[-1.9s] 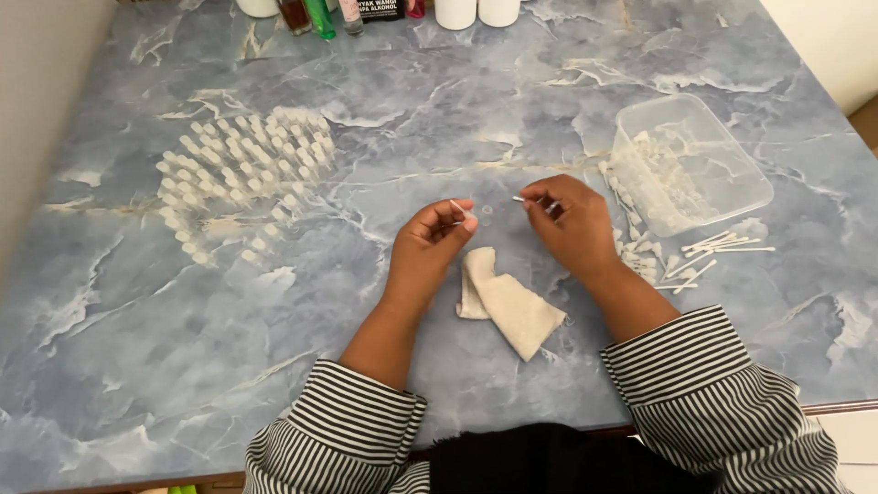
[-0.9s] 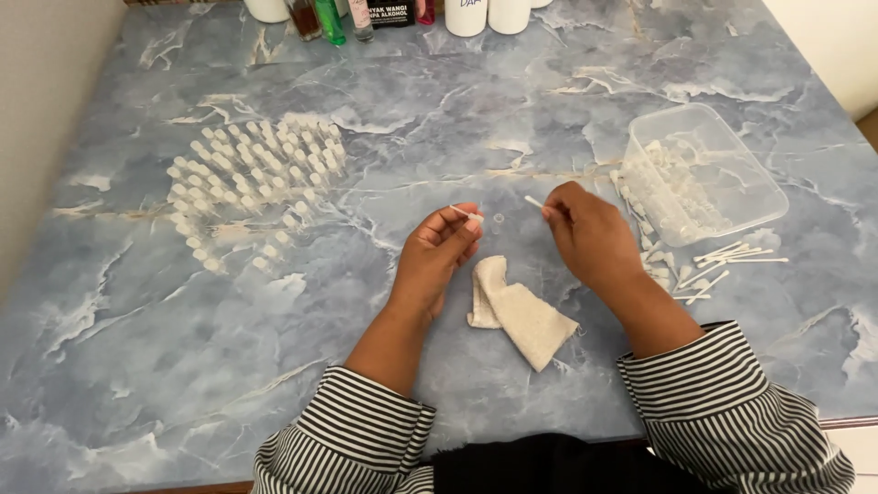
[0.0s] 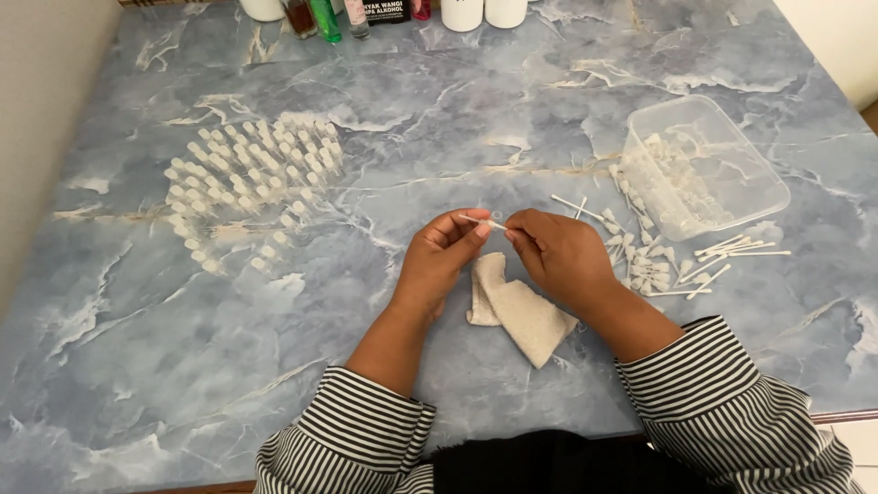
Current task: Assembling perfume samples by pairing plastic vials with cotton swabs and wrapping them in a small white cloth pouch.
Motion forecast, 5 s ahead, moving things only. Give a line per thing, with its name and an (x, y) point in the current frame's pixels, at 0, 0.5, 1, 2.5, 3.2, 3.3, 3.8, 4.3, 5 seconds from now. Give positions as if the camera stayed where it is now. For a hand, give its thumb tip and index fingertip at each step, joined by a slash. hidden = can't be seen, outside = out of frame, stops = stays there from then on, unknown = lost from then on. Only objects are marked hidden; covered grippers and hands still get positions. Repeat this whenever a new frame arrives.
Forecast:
small white cloth: (521, 312) (521, 312) (521, 312) (523, 315) (516, 265) (519, 266) (526, 264) (530, 260) (514, 272)
white cotton swab: (509, 231) (511, 232) (513, 240) (567, 224) hidden hidden hidden hidden hidden
white vial cap with dip stick: (480, 221) (480, 222) (482, 222) (467, 213) (503, 228) (507, 230) (512, 234) (501, 224) (498, 227)
left hand: (488, 226)/(488, 212) (489, 226)/(487, 213) (488, 225)/(490, 210) (471, 219)/(471, 201) (499, 234)/(499, 226) (505, 238)/(503, 227) (514, 243)/(512, 231) (497, 233)/(502, 218) (505, 233)/(498, 219)
right hand: (511, 231)/(510, 230) (511, 233)/(508, 231) (509, 239)/(508, 235) (495, 304)/(486, 285) (516, 233)/(511, 209) (517, 230)/(513, 211) (520, 228)/(521, 212) (524, 225)/(527, 209) (509, 242)/(509, 230)

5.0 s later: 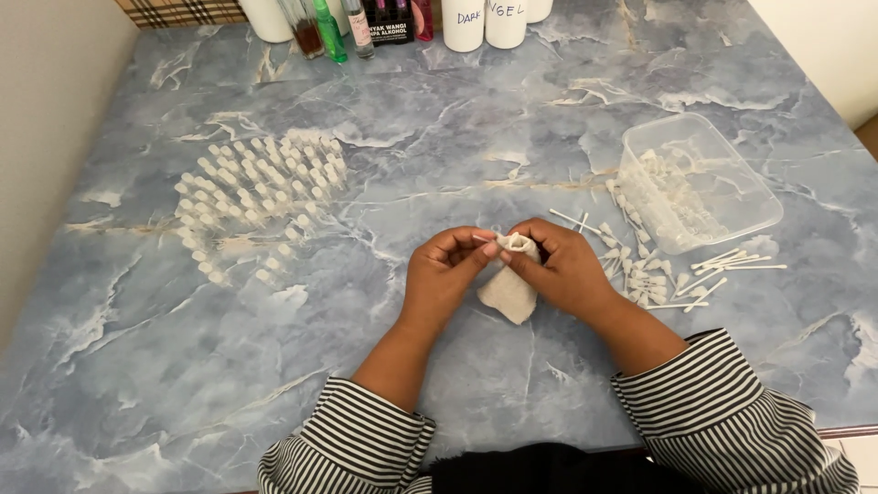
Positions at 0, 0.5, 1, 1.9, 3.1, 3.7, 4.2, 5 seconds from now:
white vial cap with dip stick: (494, 240) (484, 238) (501, 235) (502, 232) (513, 212) (515, 222) (507, 211) (514, 220)
left hand: (501, 246)/(494, 233) (487, 239)/(481, 228) (500, 248)/(490, 226) (499, 249)/(499, 229) (500, 246)/(506, 231) (498, 241)/(488, 223) (502, 240)/(498, 222) (495, 234)/(479, 209)
right hand: (505, 255)/(505, 243) (494, 270)/(498, 247) (511, 238)/(513, 226) (499, 232)/(499, 225) (501, 243)/(515, 204) (514, 231)/(520, 210) (509, 236)/(516, 208) (518, 230)/(518, 210)

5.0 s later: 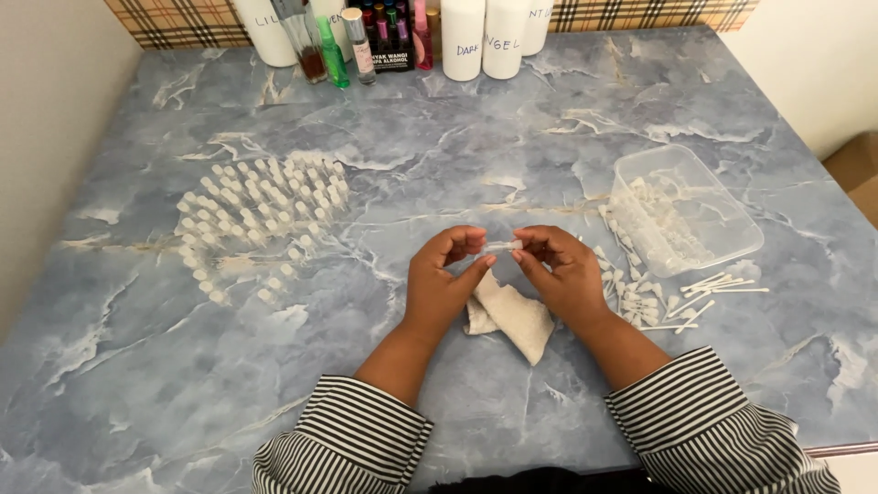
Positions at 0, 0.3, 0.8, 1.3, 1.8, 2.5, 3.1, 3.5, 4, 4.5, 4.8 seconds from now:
left hand: (498, 257)/(483, 233) (504, 262)/(503, 248) (507, 264)/(504, 243) (505, 262)/(505, 241) (498, 258)/(502, 241) (503, 262)/(506, 241) (505, 263)/(497, 247) (506, 265)/(498, 244) (503, 258)/(505, 241) (509, 264)/(500, 243) (513, 264)/(508, 241)
right hand: (519, 253)/(519, 234) (518, 253)/(524, 227) (516, 255)/(521, 234) (507, 262)/(509, 237) (503, 274)/(510, 228) (507, 268)/(516, 227) (509, 269)/(511, 231) (509, 262)/(509, 240) stops

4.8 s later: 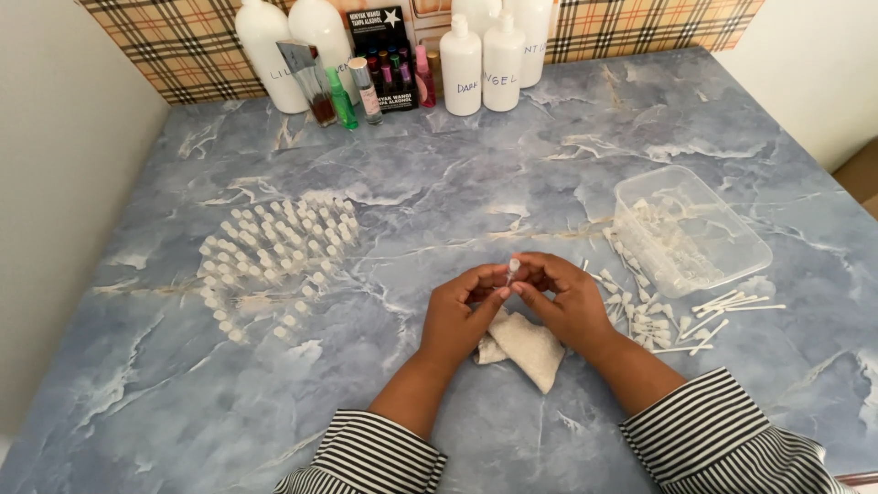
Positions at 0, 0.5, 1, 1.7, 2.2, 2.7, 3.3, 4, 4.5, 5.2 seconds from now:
white vial cap with dip stick: (514, 263) (519, 273) (506, 274) (263, 336) (252, 338) (251, 340) (251, 336) (264, 339) stops
small clear plastic vial: (510, 276) (505, 278) (499, 281) (263, 344) (255, 348) (256, 350) (255, 349) (270, 344) stops
left hand: (513, 291)/(507, 268) (507, 287)/(502, 270) (497, 288)/(494, 270) (264, 352)/(252, 339) (241, 365)/(237, 355) (240, 369)/(240, 358) (237, 368)/(236, 358) (403, 356)/(403, 329) (479, 331)/(484, 303) (509, 285)/(510, 261)
right hand: (514, 285)/(515, 257) (515, 283)/(512, 262) (508, 284)/(508, 255) (270, 340)/(264, 329) (264, 337)/(262, 327) (262, 345)/(262, 332) (264, 348)/(257, 327) (452, 314)/(448, 293) (567, 270)/(562, 248) (511, 279)/(509, 264)

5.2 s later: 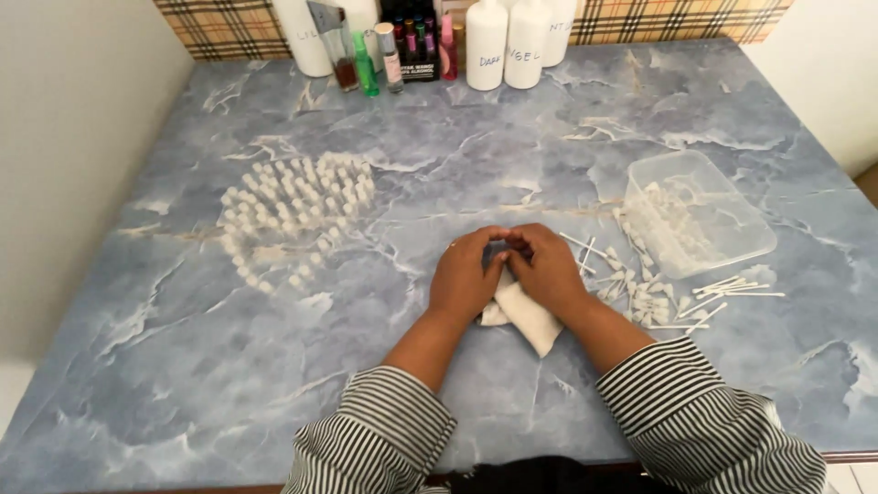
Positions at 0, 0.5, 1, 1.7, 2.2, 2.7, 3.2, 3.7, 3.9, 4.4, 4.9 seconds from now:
left hand: (503, 257)/(505, 234) (500, 258)/(502, 236) (501, 260)/(503, 237) (502, 264)/(503, 240) (502, 264)/(502, 241) (503, 263)/(503, 240) (502, 263)/(504, 240) (502, 263)/(503, 241) (510, 253)/(511, 229) (664, 190)/(673, 174) (677, 200)/(658, 212)
right hand: (506, 253)/(506, 238) (506, 258)/(507, 242) (506, 261)/(507, 244) (504, 263)/(506, 245) (504, 262)/(507, 246) (504, 263)/(505, 247) (504, 263)/(507, 246) (504, 262)/(507, 246) (515, 252)/(513, 236) (678, 176)/(683, 169) (683, 224)/(679, 221)

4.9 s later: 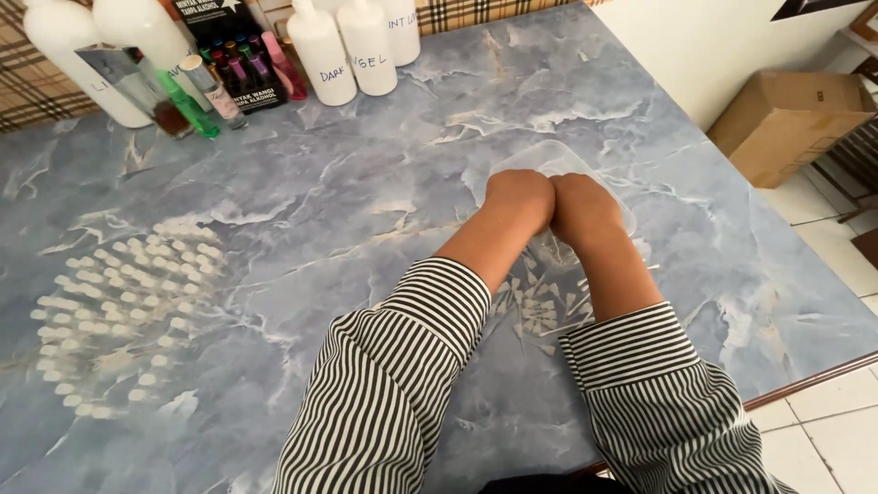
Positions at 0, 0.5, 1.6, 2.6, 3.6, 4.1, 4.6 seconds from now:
left hand: (548, 192)/(538, 203) (544, 189)/(539, 206) (362, 271)/(354, 251) (358, 271)/(356, 249) (354, 272)/(341, 240) (356, 273)/(336, 246) (353, 272)/(336, 249)
right hand: (558, 216)/(556, 212) (557, 207)/(555, 201) (374, 262)/(373, 234) (373, 265)/(375, 237) (366, 278)/(363, 246) (370, 273)/(364, 254) (379, 262)/(369, 250)

